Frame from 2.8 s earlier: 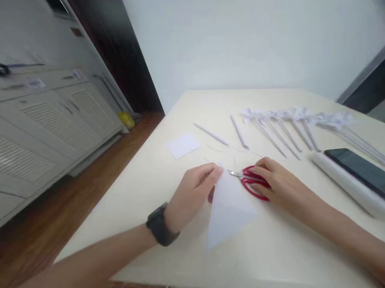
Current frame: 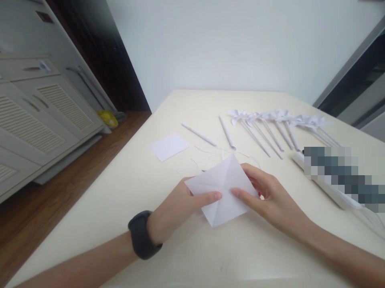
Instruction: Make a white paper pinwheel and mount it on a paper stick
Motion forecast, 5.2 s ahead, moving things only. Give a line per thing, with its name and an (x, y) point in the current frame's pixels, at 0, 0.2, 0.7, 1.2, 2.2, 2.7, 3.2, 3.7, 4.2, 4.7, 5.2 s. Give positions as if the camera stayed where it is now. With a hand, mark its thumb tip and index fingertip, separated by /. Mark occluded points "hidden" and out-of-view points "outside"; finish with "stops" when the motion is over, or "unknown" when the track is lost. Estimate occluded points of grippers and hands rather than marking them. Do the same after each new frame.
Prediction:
folded white paper square: (224, 192) (225, 193) (217, 191) (217, 183) (230, 198) (231, 195) (232, 193) (234, 190) (232, 181) (229, 175) (243, 206)
left hand: (223, 193)/(224, 187) (223, 192)/(225, 188) (221, 193)/(218, 169) (218, 190)/(215, 161) (227, 213)/(221, 218) (227, 208)/(224, 216) (224, 211)/(219, 217) (216, 201)/(214, 209) (217, 195)/(214, 202) (214, 188)/(210, 197) (224, 217)/(219, 221)
right hand: (236, 190)/(226, 177) (239, 190)/(225, 174) (245, 196)/(219, 187) (242, 193)/(221, 182) (231, 194)/(243, 201) (230, 208)/(229, 207) (231, 203)/(231, 206) (238, 184)/(255, 193) (236, 184)/(246, 195) (242, 174)/(253, 191) (234, 188)/(242, 205)

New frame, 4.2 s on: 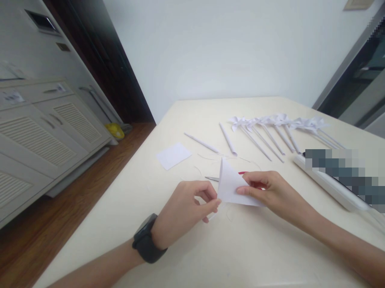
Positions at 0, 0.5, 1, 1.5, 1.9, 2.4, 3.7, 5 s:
folded white paper square: (233, 186) (230, 181) (246, 210) (242, 208) (247, 210) (250, 215) (253, 220) (230, 183)
left hand: (220, 200)/(218, 207) (217, 193)/(214, 202) (228, 222)/(223, 226) (228, 222)/(222, 226) (228, 220)/(225, 226) (229, 223)/(223, 226) (229, 226)/(225, 229) (221, 200)/(212, 206)
right hand: (238, 189)/(248, 199) (243, 179)/(254, 195) (235, 193)/(244, 209) (233, 195)/(241, 196) (236, 188)/(247, 205) (243, 182)/(245, 198) (244, 178)/(240, 198) (236, 197)/(238, 193)

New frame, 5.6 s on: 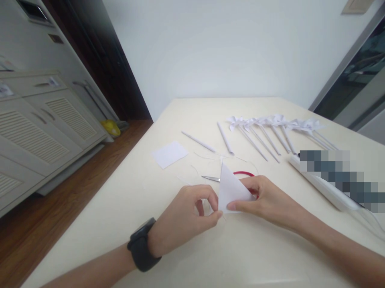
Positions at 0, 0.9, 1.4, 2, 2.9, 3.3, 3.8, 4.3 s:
folded white paper square: (232, 192) (233, 194) (231, 190) (231, 198) (230, 201) (227, 198) (234, 196) (230, 191)
left hand: (218, 211)/(215, 217) (211, 204)/(214, 210) (198, 188)/(213, 192) (207, 175)/(209, 184) (213, 192)/(210, 198) (211, 187)/(208, 196) (217, 193)/(211, 202) (216, 195)/(209, 204)
right hand: (230, 206)/(236, 208) (241, 184)/(245, 193) (245, 166)/(234, 181) (234, 194)/(235, 206) (235, 179)/(234, 185) (239, 173)/(229, 182) (233, 185)/(234, 198) (233, 184)/(235, 199)

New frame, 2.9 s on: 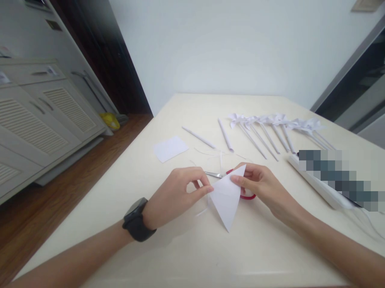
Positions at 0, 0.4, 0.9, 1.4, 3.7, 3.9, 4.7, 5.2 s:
folded white paper square: (227, 196) (225, 193) (231, 191) (228, 187) (209, 167) (210, 170) (215, 184) (216, 185)
left hand: (210, 187)/(208, 193) (209, 183)/(206, 191) (215, 188)/(208, 196) (213, 190)/(206, 199) (201, 162)/(208, 152) unknown
right hand: (233, 175)/(232, 181) (237, 169)/(227, 178) (230, 181)/(231, 194) (231, 180)/(232, 195) unknown

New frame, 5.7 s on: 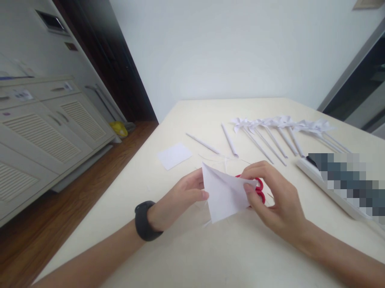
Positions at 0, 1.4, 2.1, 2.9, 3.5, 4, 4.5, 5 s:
folded white paper square: (226, 194) (222, 205) (213, 187) (209, 192) (208, 193) (212, 195) stops
left hand: (216, 194)/(225, 175) (222, 188)/(235, 192) (215, 185)/(216, 183) (219, 193)/(219, 181) (218, 192)/(219, 181) (218, 194)/(221, 182) (220, 198)/(225, 184) (220, 197)/(223, 189)
right hand: (248, 189)/(245, 184) (238, 186)/(234, 190) (229, 194)/(231, 200) (230, 195)/(233, 207) (230, 193)/(233, 206) (230, 194)/(235, 207) (229, 198)/(237, 210) (231, 197)/(240, 210)

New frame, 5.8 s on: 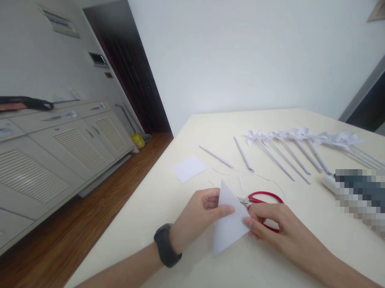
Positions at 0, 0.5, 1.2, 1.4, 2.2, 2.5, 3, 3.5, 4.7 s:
folded white paper square: (229, 219) (232, 227) (234, 224) (240, 197) (234, 213) (235, 231) (237, 237) (241, 215) (238, 214)
left hand: (236, 209)/(240, 201) (234, 201)/(237, 206) (221, 186)/(228, 200) (209, 175)/(216, 206) (238, 209)/(243, 199) (242, 217)/(246, 212) (227, 194)/(233, 203) (239, 216)/(236, 222) (233, 203)/(233, 212)
right hand: (247, 217)/(263, 238) (247, 225)/(265, 241) (250, 222)/(264, 238) (262, 208)/(262, 216) (252, 208)/(262, 229) (249, 222)/(263, 239) (249, 227)/(271, 244) (256, 209)/(277, 229) (251, 221)/(252, 216)

